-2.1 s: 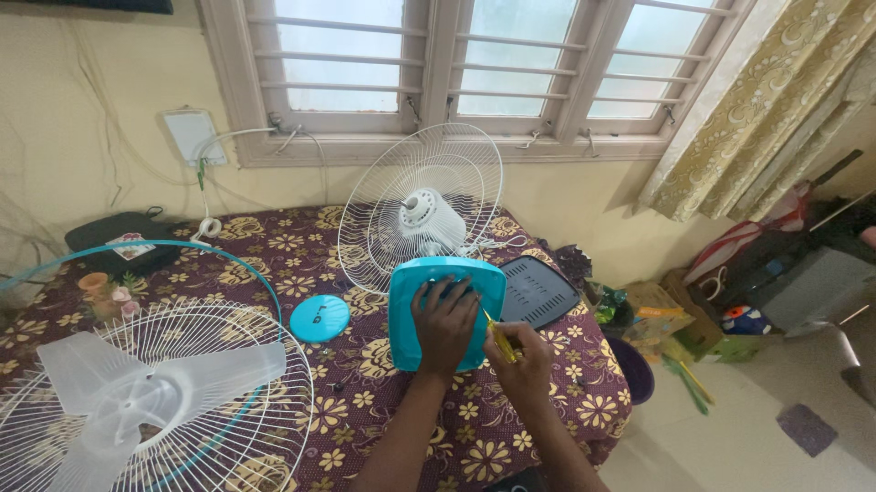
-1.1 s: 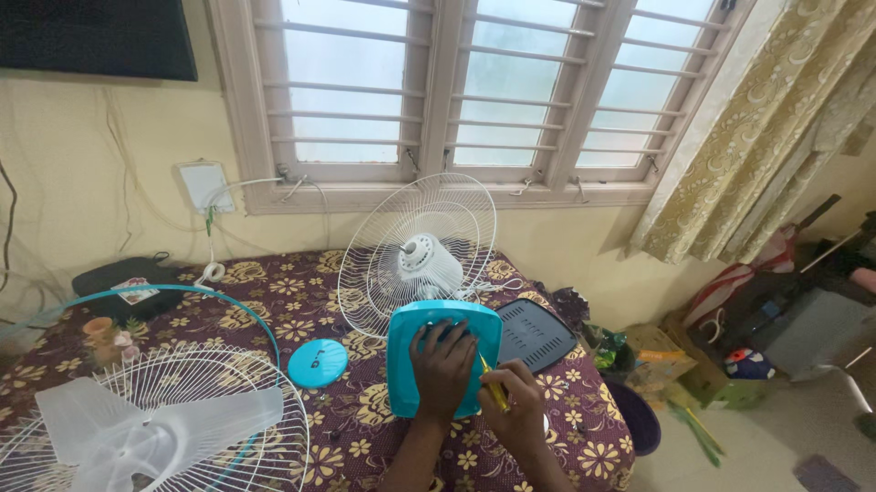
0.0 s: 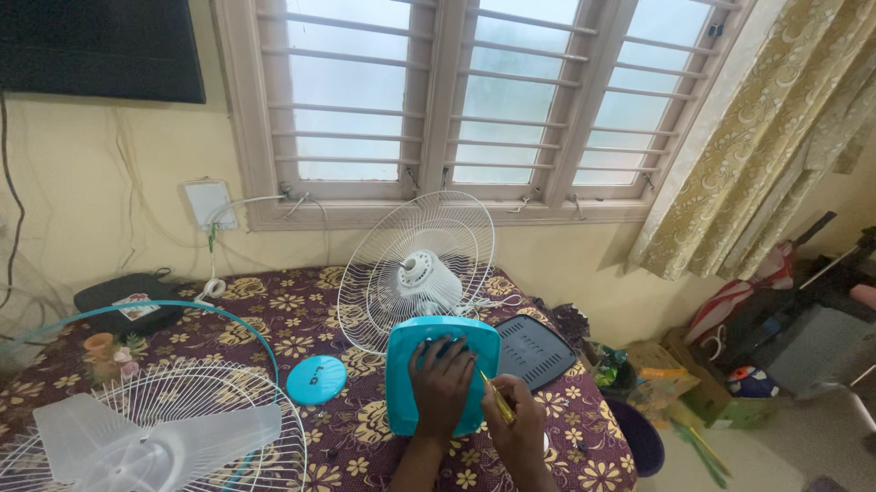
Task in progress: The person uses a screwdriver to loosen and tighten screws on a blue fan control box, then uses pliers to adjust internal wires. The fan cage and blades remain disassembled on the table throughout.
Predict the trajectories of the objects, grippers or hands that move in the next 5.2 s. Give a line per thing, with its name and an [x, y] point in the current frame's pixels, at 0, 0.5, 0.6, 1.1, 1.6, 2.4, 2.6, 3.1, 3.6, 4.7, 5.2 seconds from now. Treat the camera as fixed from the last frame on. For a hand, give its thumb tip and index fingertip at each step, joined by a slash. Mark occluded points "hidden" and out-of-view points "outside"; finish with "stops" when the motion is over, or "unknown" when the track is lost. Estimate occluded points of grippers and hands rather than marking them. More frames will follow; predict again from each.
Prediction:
right hand: [487, 390]/[492, 384] [483, 395]/[492, 396] [484, 396]/[491, 396] [483, 397]/[492, 399] [484, 396]/[493, 397] [484, 394]/[492, 397] [486, 390]/[493, 388] [486, 394]/[495, 390] [486, 395]/[494, 392] [481, 405]/[489, 403] [477, 406]/[488, 409]

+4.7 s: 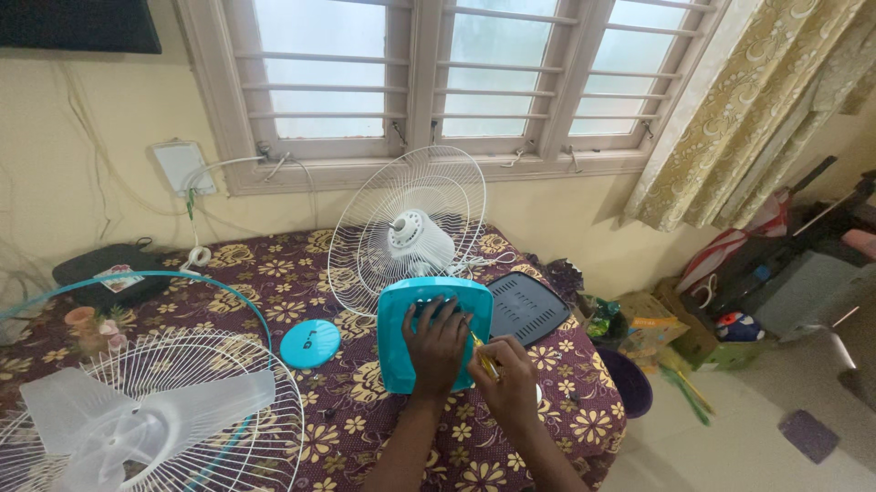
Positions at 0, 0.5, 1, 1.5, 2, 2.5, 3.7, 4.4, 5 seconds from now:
yellow-handled screwdriver: [483, 357] [480, 360] [482, 359] [484, 360] [483, 360] [486, 366] [468, 394] [408, 403] [394, 394]
left hand: [469, 319]/[463, 317] [470, 320]/[464, 316] [469, 322]/[465, 317] [469, 323]/[467, 319] [467, 327]/[465, 319] [466, 329]/[462, 321] [417, 371]/[410, 364] [350, 395]/[342, 386] [338, 386]/[339, 379]
right hand: [473, 360]/[482, 358] [469, 361]/[481, 364] [473, 361]/[483, 364] [474, 360]/[485, 364] [474, 360]/[485, 363] [476, 365]/[490, 368] [456, 388]/[467, 390] [397, 399]/[405, 399] [383, 389]/[383, 386]

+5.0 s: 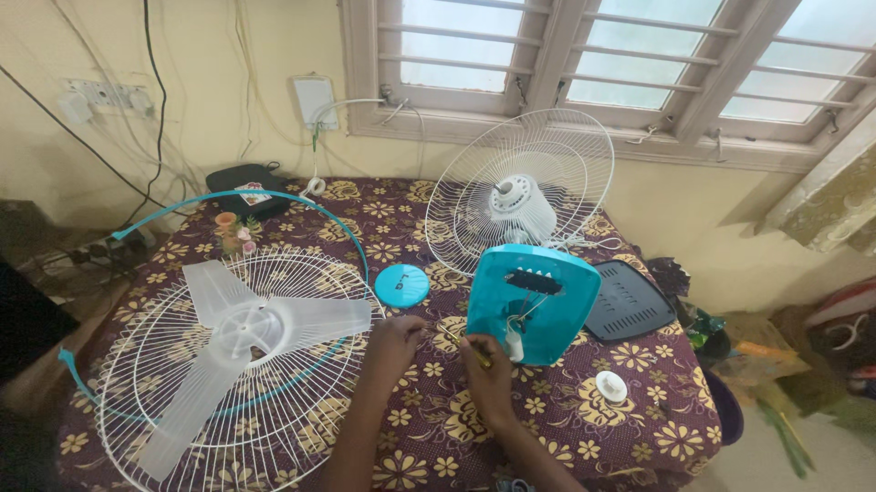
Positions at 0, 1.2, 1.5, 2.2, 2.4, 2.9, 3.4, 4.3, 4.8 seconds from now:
yellow-handled screwdriver: [474, 351] [471, 371] [473, 374] [474, 378] [472, 380] [476, 379] [510, 359] [566, 335] [530, 325]
left hand: [423, 331]/[424, 325] [423, 392]/[430, 387] [424, 396]/[429, 388] [438, 414]/[428, 374] [441, 415]/[422, 372] [440, 406]/[414, 373] [454, 355]/[444, 338] [503, 297]/[492, 277] [505, 302]/[494, 277]
right hand: [465, 344]/[464, 342] [471, 364]/[467, 367] [468, 368]/[465, 370] [464, 374]/[465, 371] [460, 376]/[463, 372] [463, 372]/[463, 372] [537, 359]/[512, 355] [561, 342]/[574, 339] [527, 330]/[536, 336]

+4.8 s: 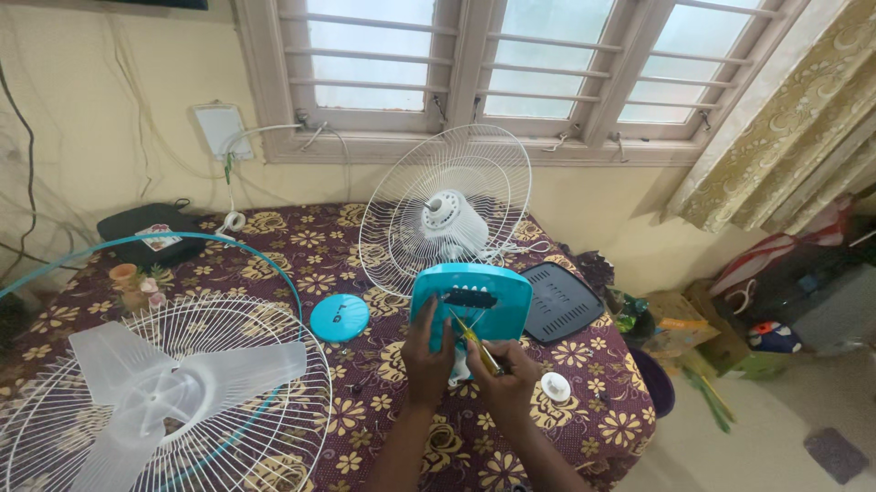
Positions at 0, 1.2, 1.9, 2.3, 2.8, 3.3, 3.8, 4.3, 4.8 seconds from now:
right hand: [473, 348]/[482, 352] [459, 339]/[473, 347] [462, 334]/[471, 335] [461, 328]/[464, 321] [456, 332]/[462, 324] [453, 336]/[458, 332] [453, 336]/[459, 329] [449, 336]/[457, 328] [450, 334]/[462, 333]

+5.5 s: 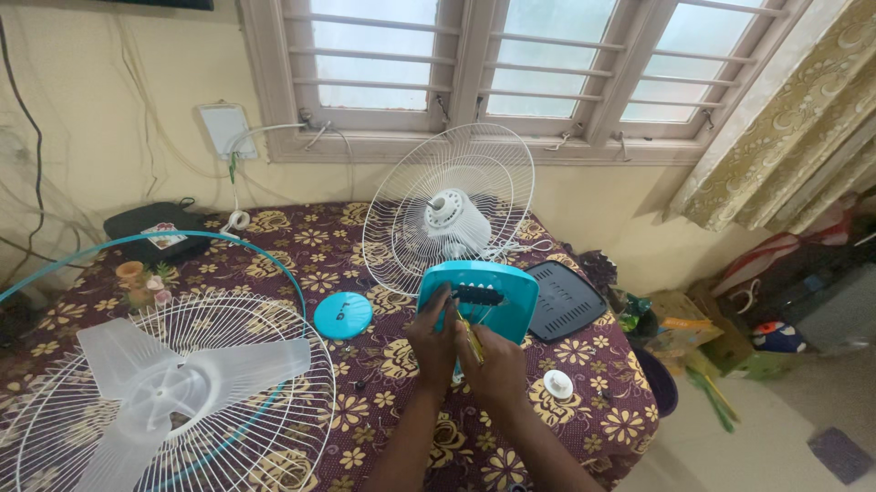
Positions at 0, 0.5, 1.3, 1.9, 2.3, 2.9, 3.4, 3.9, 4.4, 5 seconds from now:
right hand: [457, 329]/[468, 345] [457, 326]/[465, 336] [457, 327]/[467, 328] [459, 332]/[464, 317] [460, 333]/[464, 315] [481, 333]/[472, 345] [473, 327]/[470, 342] [465, 329]/[463, 336] [461, 326]/[463, 334] [458, 336]/[464, 315]

